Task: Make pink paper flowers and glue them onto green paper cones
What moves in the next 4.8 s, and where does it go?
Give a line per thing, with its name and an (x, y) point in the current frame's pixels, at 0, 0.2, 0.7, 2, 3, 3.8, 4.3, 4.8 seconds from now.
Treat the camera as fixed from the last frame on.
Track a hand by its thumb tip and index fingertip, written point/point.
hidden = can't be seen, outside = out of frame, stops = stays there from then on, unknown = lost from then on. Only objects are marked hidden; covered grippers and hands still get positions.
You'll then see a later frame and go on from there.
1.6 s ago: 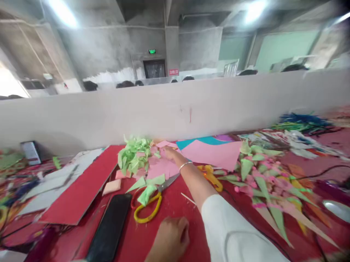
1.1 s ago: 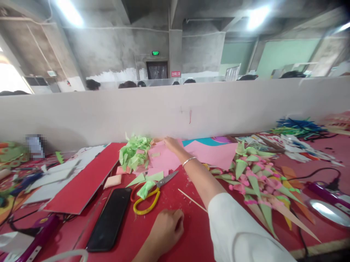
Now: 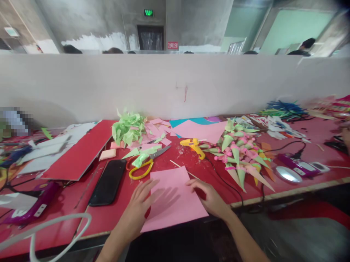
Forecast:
pink paper sheet: (172, 198) (174, 201) (171, 184) stops
left hand: (150, 202)/(162, 188) (153, 213)/(170, 201) (156, 193)/(149, 179) (158, 196)/(157, 186) (155, 194)/(158, 183) (191, 222)/(190, 192) (184, 231)/(187, 197) (148, 234)/(159, 205)
right hand: (193, 195)/(191, 194) (192, 203)/(185, 196) (187, 185)/(190, 193) (190, 181)/(192, 189) (191, 181)/(193, 187) (191, 182)/(192, 186) (193, 181)/(194, 187) (193, 181)/(194, 183)

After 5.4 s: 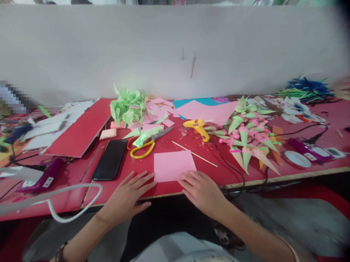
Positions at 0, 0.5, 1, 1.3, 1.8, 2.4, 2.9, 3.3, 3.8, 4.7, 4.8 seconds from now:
pink paper sheet: (174, 166) (175, 166) (173, 156) (181, 157) (172, 155) (179, 175) (181, 175) (170, 172) (176, 168) (181, 177) (179, 176)
left hand: (147, 201)/(157, 182) (147, 198)/(156, 182) (152, 172)/(149, 153) (172, 171)/(173, 159) (168, 161)/(170, 159) (179, 168)/(182, 155) (177, 166)/(181, 165) (148, 159)/(148, 165) (160, 148)/(161, 132) (172, 147)/(166, 159) (170, 145)/(165, 158)
right hand: (184, 188)/(178, 181) (202, 179)/(201, 179) (186, 162)/(181, 163) (195, 145)/(188, 148) (176, 166)/(179, 153) (174, 179)/(176, 162) (186, 163)/(182, 150) (196, 152)/(195, 145) (198, 160)/(195, 152) (203, 154)/(203, 157) (203, 154)/(204, 159)

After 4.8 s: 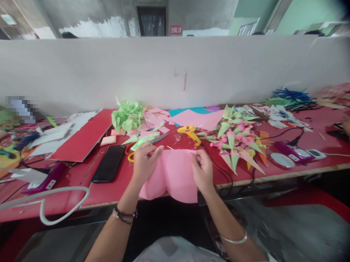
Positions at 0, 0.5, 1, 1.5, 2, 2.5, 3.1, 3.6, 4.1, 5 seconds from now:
pink paper sheet: (170, 174) (166, 172) (177, 163) (180, 163) (201, 152) (178, 171) (176, 169) (176, 169) stops
pink paper half sheet: hidden hidden (146, 167) (145, 165) (106, 141) (142, 148) stops
left hand: (161, 146)/(157, 158) (144, 153)/(142, 160) (137, 158)/(130, 149) (137, 161)/(138, 171) (103, 151)/(111, 152) (158, 172)/(165, 158) (172, 184)/(171, 158) (173, 184)/(172, 160) (171, 188)/(176, 169) (168, 194)/(174, 168)
right hand: (190, 155)/(192, 160) (195, 154)/(195, 157) (184, 161)/(182, 161) (184, 159)/(183, 165) (209, 155)/(203, 150) (188, 186)/(182, 183) (177, 165)/(179, 170) (178, 164)/(180, 169) (178, 165)/(181, 170) (190, 183)/(184, 178)

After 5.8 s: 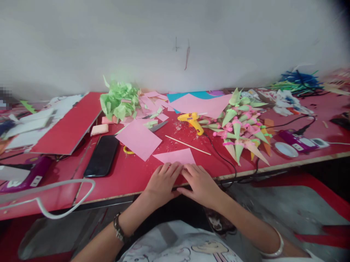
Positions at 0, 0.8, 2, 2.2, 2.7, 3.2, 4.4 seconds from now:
pink paper sheet: (178, 158) (178, 171) (179, 162) (176, 165) (171, 166) (169, 166) (183, 169)
left hand: (180, 190)/(181, 166) (166, 181)/(170, 178) (165, 180)/(179, 177) (156, 182)/(169, 178) (139, 183)/(156, 177) (149, 180)/(157, 179) (173, 169)/(172, 157)
right hand: (181, 187)/(180, 171) (189, 181)/(179, 175) (185, 168)/(186, 172) (187, 171)/(180, 165) (201, 180)/(182, 174) (177, 174)/(169, 155) (185, 156)/(181, 152)

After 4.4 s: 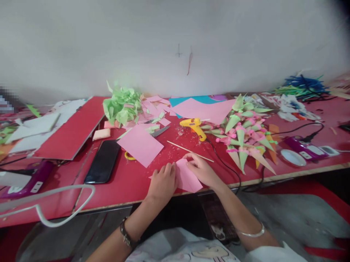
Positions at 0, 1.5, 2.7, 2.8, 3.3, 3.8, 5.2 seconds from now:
pink paper sheet: (185, 176) (179, 179) (168, 173) (168, 171) (173, 178) (173, 187) (170, 176)
right hand: (187, 163)/(183, 159) (208, 175)/(202, 170) (178, 181)/(176, 158) (179, 179)/(175, 157) (186, 171)/(179, 174) (186, 187)/(179, 186) (182, 172)/(186, 180)

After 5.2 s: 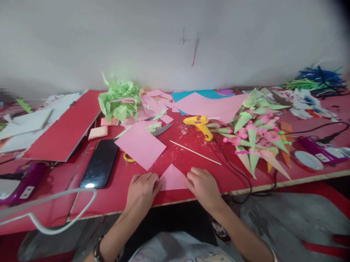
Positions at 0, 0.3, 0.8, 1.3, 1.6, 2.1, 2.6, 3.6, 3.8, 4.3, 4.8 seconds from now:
pink paper sheet: (173, 180) (171, 179) (169, 178) (168, 178) (172, 180) (172, 180) (177, 178) (171, 177) (175, 177) (177, 165) (172, 165)
left hand: (160, 180)/(156, 186) (157, 182)/(161, 176) (151, 188)/(165, 176) (152, 188)/(165, 177) (152, 189)/(166, 176) (152, 190)/(163, 171) (163, 181)/(169, 177) (165, 186)/(162, 187) (166, 185)/(162, 185) (167, 174)/(165, 173) (170, 174)/(170, 174)
right hand: (186, 175)/(191, 185) (186, 174)/(190, 183) (173, 195)/(163, 191) (177, 197)/(167, 190) (201, 194)/(188, 188) (204, 189)/(194, 179) (182, 191)/(179, 180) (186, 179)/(188, 175) (184, 176)/(183, 169) (185, 171)/(186, 172) (176, 177)/(174, 177)

